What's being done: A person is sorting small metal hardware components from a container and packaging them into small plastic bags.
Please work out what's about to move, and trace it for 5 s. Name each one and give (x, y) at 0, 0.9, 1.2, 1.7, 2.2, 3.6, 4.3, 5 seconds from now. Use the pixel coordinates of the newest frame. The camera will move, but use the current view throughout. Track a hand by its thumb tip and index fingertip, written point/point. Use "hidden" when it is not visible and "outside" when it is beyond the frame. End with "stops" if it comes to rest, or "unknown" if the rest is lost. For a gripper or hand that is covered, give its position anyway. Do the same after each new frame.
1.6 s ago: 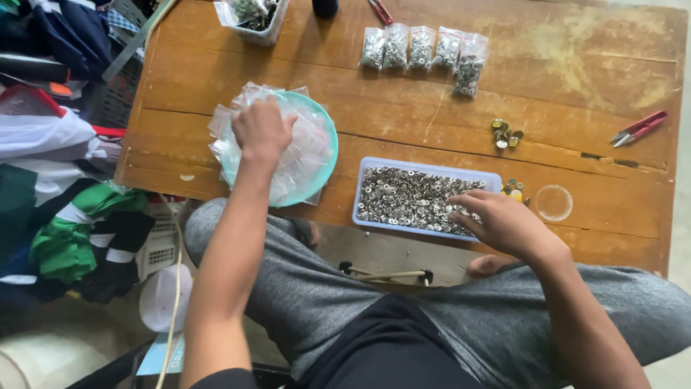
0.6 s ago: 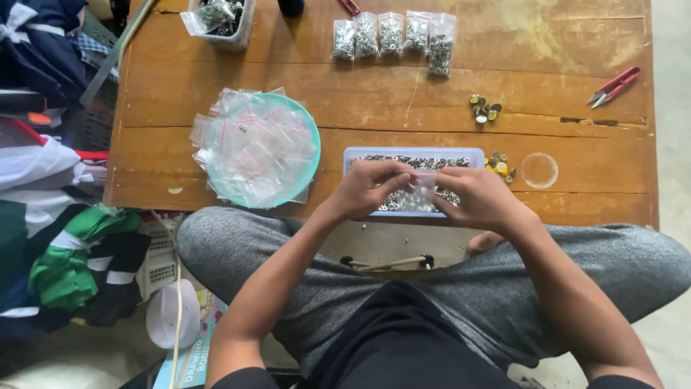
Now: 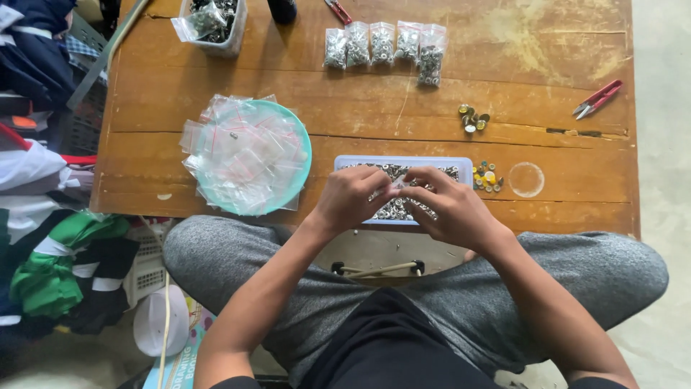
small clear zip bag: (397, 198) (396, 197) (402, 195) (401, 191) (396, 186) (386, 181) (386, 185) (390, 189)
left hand: (398, 191)/(386, 189) (400, 211)/(413, 169) (416, 214)/(417, 172) (412, 220)/(415, 168) (403, 199)/(411, 160) (398, 197)/(402, 157) (395, 199)/(396, 169) (396, 199)/(399, 174)
right hand: (410, 205)/(399, 193) (399, 208)/(401, 210) (402, 209)/(405, 205) (412, 207)/(399, 208) (403, 202)/(389, 188) (403, 205)/(401, 183) (415, 188)/(409, 188) (416, 191)/(404, 178)

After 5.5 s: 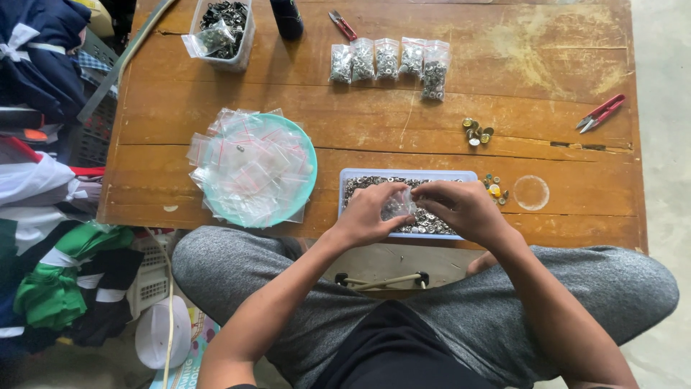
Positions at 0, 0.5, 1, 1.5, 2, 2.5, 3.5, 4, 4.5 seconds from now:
left hand: (409, 218)/(410, 187) (412, 219)/(411, 191) (409, 211)/(403, 170) (412, 212)/(406, 180) stops
right hand: (425, 205)/(413, 193) (421, 201)/(414, 191) (413, 221)/(407, 196) (417, 211)/(415, 206) (418, 201)/(414, 198) (424, 198)/(419, 189) (415, 201)/(407, 185) (421, 196)/(411, 185) (418, 192)/(405, 183)

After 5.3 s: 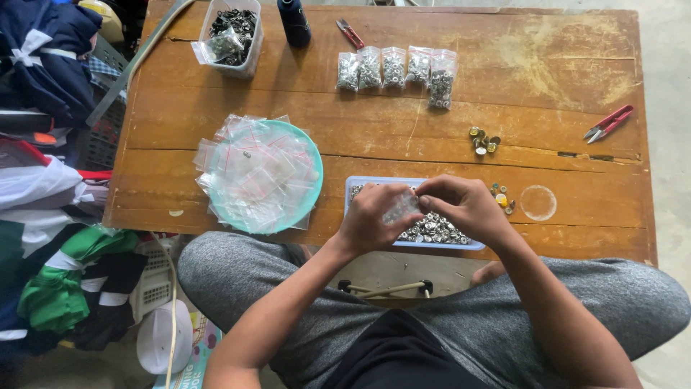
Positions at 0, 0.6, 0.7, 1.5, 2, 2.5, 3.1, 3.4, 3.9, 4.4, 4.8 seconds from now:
small clear zip bag: (402, 206) (400, 212) (400, 212) (399, 214) (400, 219) (399, 219) (400, 220) (400, 221) (400, 224) (399, 227) (397, 220)
left hand: (421, 217)/(414, 192) (415, 214)/(418, 196) (416, 214)/(417, 196) (414, 212)/(417, 197) (411, 217)/(417, 202) (414, 217)/(417, 201) (412, 218)/(417, 203) (413, 219)/(418, 203) (411, 221)/(415, 207) (417, 231)/(417, 211) (410, 217)/(420, 200)
right hand: (422, 203)/(416, 191) (422, 209)/(416, 190) (421, 211)/(415, 192) (416, 212)/(412, 197) (418, 207)/(412, 198) (416, 212)/(409, 202) (417, 215)/(409, 200) (417, 214)/(410, 198) (416, 225)/(407, 202) (419, 219)/(407, 204) (417, 212)/(407, 201)

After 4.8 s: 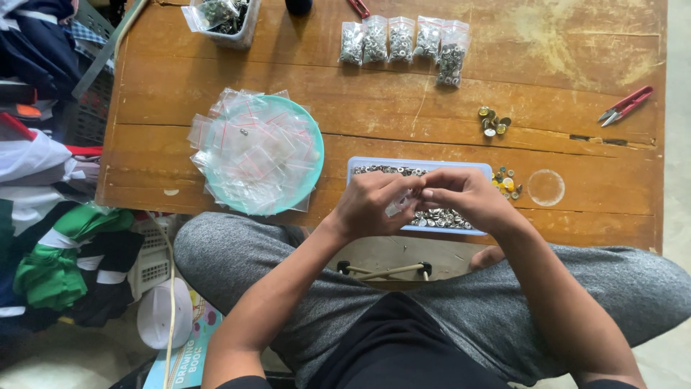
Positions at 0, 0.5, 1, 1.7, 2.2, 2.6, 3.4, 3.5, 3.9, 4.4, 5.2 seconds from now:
small clear zip bag: (399, 203) (406, 196) (403, 193) (406, 194) (406, 192) (397, 173) (393, 176) (395, 178) (405, 186) (395, 176) (391, 175)
left hand: (414, 200)/(425, 182) (421, 205)/(418, 149) (421, 205)/(419, 146) (425, 213)/(422, 182) (424, 204)/(422, 178) (416, 189)/(413, 156) (415, 189)/(412, 156) (417, 194)/(414, 158) (417, 196)/(415, 168) (414, 180)/(413, 161) (409, 184)/(409, 159)
right hand: (420, 196)/(410, 184) (417, 190)/(412, 179) (426, 191)/(410, 184) (430, 199)/(419, 197) (425, 178)/(418, 172) (425, 189)/(417, 173) (434, 191)/(421, 188) (435, 188)/(426, 183) (436, 186)/(422, 172) (442, 170)/(431, 159) (427, 192)/(415, 188)

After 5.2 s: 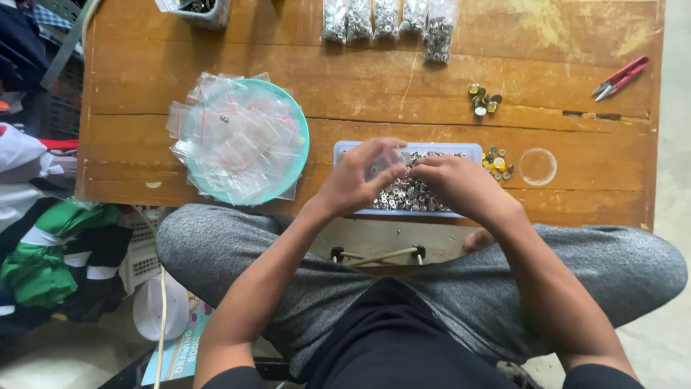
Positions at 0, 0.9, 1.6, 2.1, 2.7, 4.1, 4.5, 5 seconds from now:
small clear zip bag: (385, 162) (385, 171) (391, 174) (393, 178) (374, 160) (387, 168) (389, 169) (391, 182)
left hand: (405, 171)/(404, 145) (395, 181)/(396, 155) (400, 186)/(401, 158) (404, 190)/(402, 162) (396, 167)/(393, 141) (404, 177)/(400, 152) (404, 177)/(402, 154) (407, 195)/(406, 166)
right hand: (423, 178)/(411, 174) (414, 195)/(404, 178) (429, 177)/(419, 166) (422, 172)/(409, 157) (382, 195)/(382, 184) (471, 149)/(471, 142) (406, 197)/(395, 177) (426, 171)/(416, 164)

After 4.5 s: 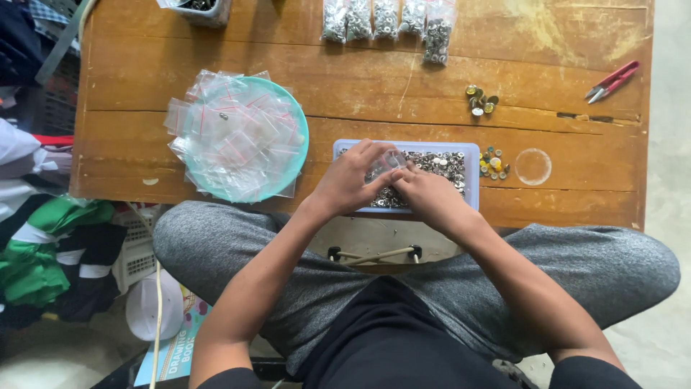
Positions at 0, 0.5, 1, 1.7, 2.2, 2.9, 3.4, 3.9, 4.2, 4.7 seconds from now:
small clear zip bag: (385, 165) (388, 178) (390, 175) (381, 162) (374, 155) (384, 169) (394, 176) (396, 176) (397, 179) (384, 165)
left hand: (400, 173)/(398, 151) (404, 191)/(403, 162) (405, 187)/(397, 162) (400, 169)/(390, 149) (397, 164)/(382, 141) (402, 175)/(392, 157) (407, 185)/(399, 165) (411, 187)/(395, 170) (413, 191)/(402, 170) (404, 173)/(398, 151)
right hand: (402, 194)/(392, 174) (423, 168)/(413, 160) (408, 173)/(397, 163) (406, 181)/(397, 163) (417, 178)/(410, 172) (433, 164)/(415, 156) (416, 166)/(408, 157) (420, 163)/(407, 159) (421, 160)/(408, 156) (424, 177)/(425, 161)

